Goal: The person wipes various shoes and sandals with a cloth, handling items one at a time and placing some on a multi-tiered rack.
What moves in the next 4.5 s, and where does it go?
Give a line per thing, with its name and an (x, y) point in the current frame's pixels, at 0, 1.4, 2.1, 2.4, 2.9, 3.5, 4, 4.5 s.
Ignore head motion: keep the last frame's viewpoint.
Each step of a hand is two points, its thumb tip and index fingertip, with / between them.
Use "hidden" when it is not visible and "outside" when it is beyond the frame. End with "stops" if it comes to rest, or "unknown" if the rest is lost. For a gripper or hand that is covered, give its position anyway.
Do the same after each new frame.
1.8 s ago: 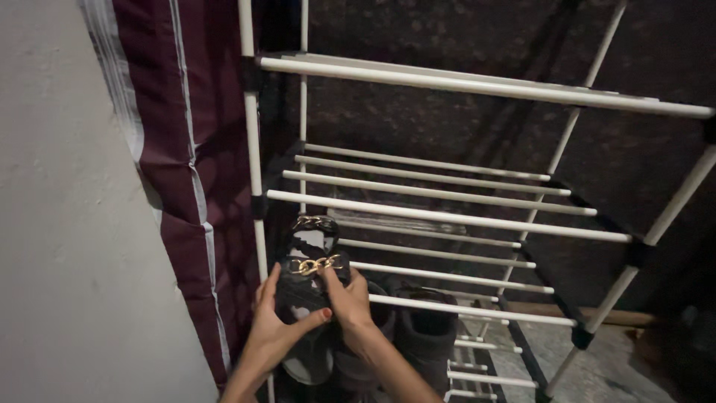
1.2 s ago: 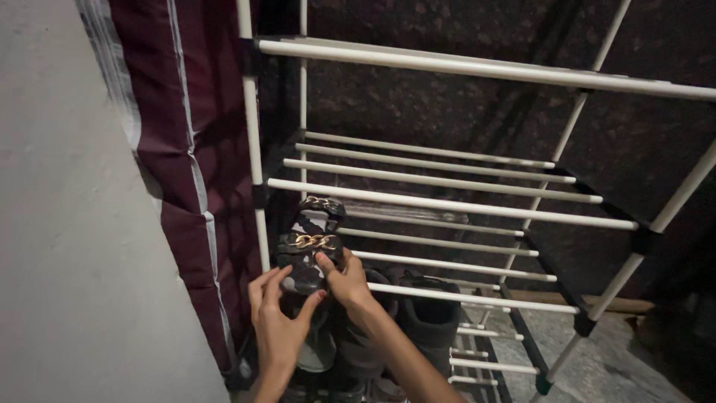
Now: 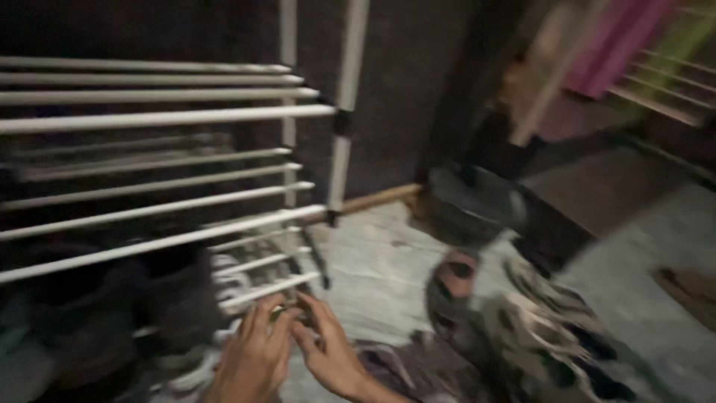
white sneaker with dark stripes: hidden (646, 352) (646, 352) (646, 352) (646, 352) (646, 352) (646, 352) (652, 371)
white sneaker with dark stripes: hidden (677, 393) (677, 393) (677, 393) (677, 393) (677, 393) (677, 393) (635, 387)
left hand: (289, 342)/(297, 309) outside/(514, 387) outside/(600, 391) outside/(641, 385) (630, 397)/(631, 373) (634, 399)/(628, 379) outside/(633, 392) outside/(634, 393)
right hand: (295, 326)/(301, 293) outside/(531, 377) (617, 402)/(620, 373) outside/(667, 379) outside/(677, 379) outside/(678, 381) outside/(664, 380) outside

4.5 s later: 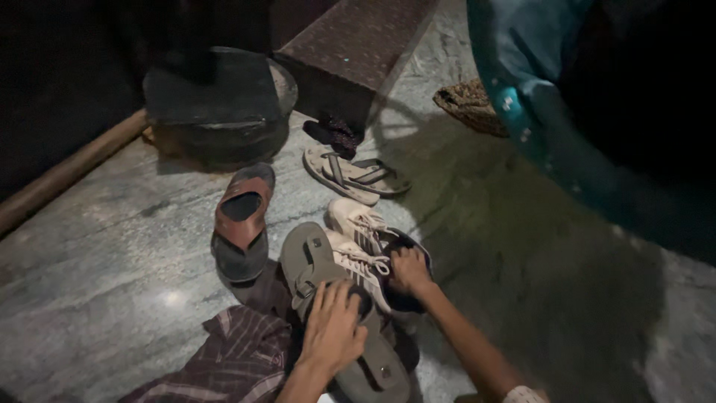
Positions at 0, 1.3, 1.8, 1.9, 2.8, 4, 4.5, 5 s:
white sneaker with dark stripes: (377, 237) outside outside outside outside outside outside outside
white sneaker with dark stripes: (365, 272) outside outside outside outside stops
dark plaid cloth: (229, 360) (229, 360) (229, 360) (229, 360) (316, 382) outside outside outside
left hand: (363, 327)/(353, 298) outside outside outside outside outside outside outside
right hand: (392, 280)/(397, 257) outside outside outside (318, 398)/(281, 367) outside/(255, 370) outside outside

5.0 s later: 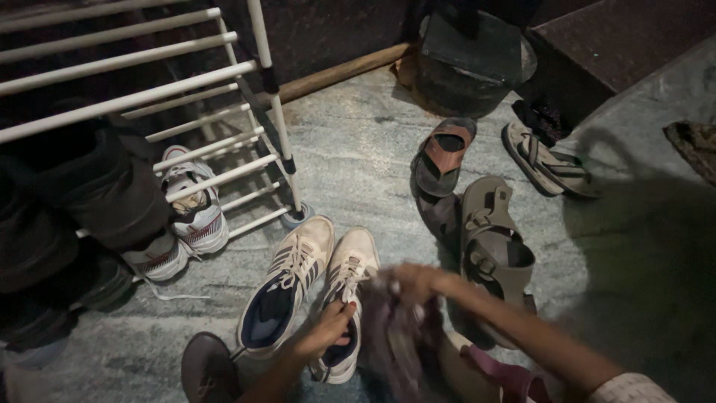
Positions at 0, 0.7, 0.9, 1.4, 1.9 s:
dark plaid cloth: (399, 334) (388, 249) (366, 254) (366, 239) (341, 253)
left hand: (352, 304)/(353, 307) (355, 303)/(352, 302) (355, 303)/(351, 306) (324, 308)/(323, 310) (336, 317)/(334, 302)
right hand: (405, 305)/(383, 282) (410, 232)/(405, 192) (405, 261)/(388, 241) (393, 257)/(370, 236) (376, 269)/(356, 247)

